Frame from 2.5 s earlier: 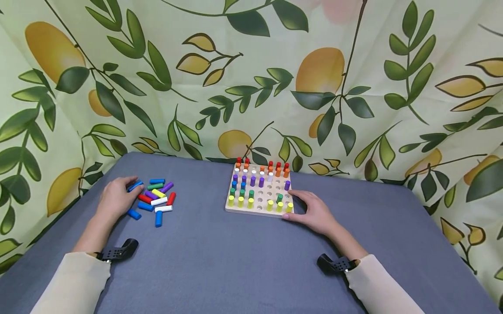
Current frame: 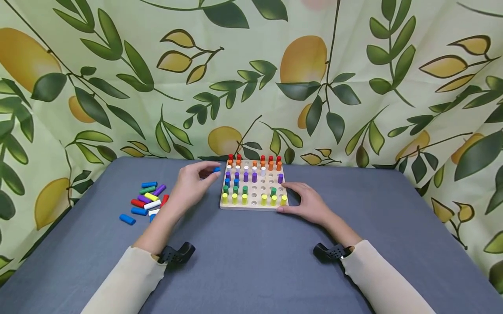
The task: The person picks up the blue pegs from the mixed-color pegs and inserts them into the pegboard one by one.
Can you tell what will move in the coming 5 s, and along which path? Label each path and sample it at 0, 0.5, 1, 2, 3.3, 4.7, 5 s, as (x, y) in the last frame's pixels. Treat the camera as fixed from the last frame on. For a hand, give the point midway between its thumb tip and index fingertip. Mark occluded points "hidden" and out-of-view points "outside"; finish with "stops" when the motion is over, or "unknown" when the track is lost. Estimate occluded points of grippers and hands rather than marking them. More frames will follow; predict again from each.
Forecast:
blue peg: (216, 169) (247, 170) (244, 173) (246, 181) (245, 185) hidden hidden
left hand: (221, 170) (250, 167) (247, 168) (249, 176) (248, 179) (250, 182) (249, 183)

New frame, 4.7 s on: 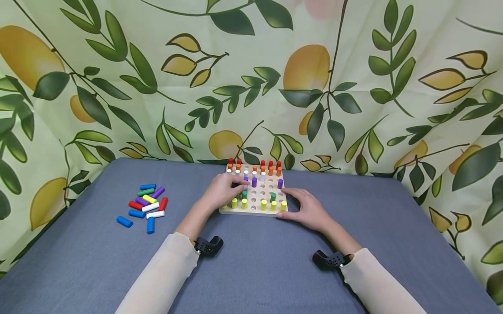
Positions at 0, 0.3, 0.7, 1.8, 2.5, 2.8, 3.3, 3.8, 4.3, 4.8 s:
blue peg: (148, 186) (148, 186) (148, 186) hidden hidden (152, 182) (157, 183) (160, 182) (170, 173) (190, 171)
left hand: (250, 186) (250, 187) (245, 181) (176, 165) (156, 180) (156, 183) (160, 184) (161, 182) (172, 173) (193, 167)

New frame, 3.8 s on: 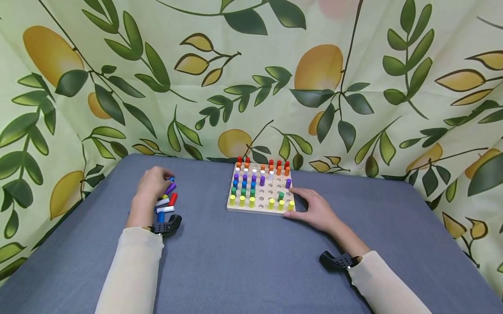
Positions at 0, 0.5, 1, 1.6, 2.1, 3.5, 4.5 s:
blue peg: (171, 179) (181, 170) (199, 168) (222, 163) (239, 166) (259, 184) (261, 188)
left hand: (171, 179) (182, 170) (202, 165) (226, 161) (244, 164) (262, 181) (264, 183)

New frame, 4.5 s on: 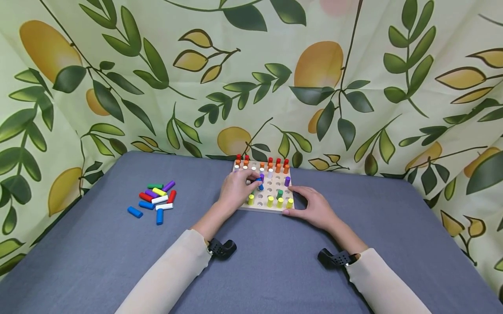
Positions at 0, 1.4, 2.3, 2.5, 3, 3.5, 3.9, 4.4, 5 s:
left hand: (263, 181) (264, 182) (264, 184) (265, 185) (263, 182) (256, 178) (228, 184) (184, 206) (165, 225)

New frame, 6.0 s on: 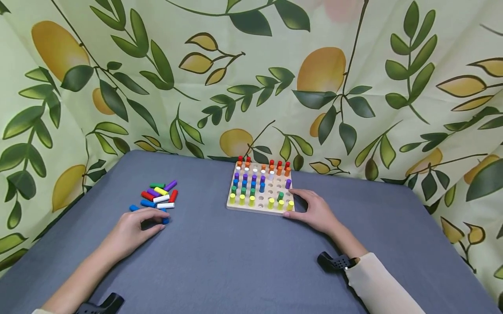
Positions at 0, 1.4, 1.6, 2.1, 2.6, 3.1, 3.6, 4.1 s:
blue peg: (165, 220) hidden hidden (224, 190) (224, 187) (218, 184) stops
left hand: (167, 224) (216, 201) (223, 196) (228, 191) (228, 187) (223, 179) stops

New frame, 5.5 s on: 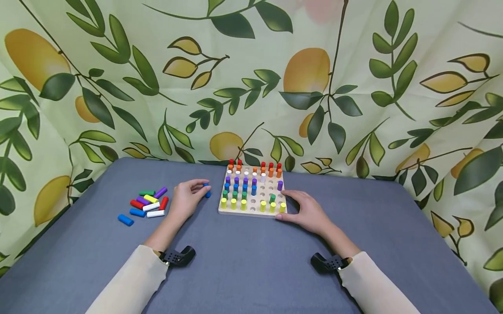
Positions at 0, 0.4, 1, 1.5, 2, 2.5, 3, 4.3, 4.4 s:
blue peg: (207, 190) (207, 190) (217, 178) (251, 173) (265, 184) (262, 187) stops
left hand: (210, 185) (210, 185) (221, 172) (256, 168) (270, 179) (268, 181) (268, 185) stops

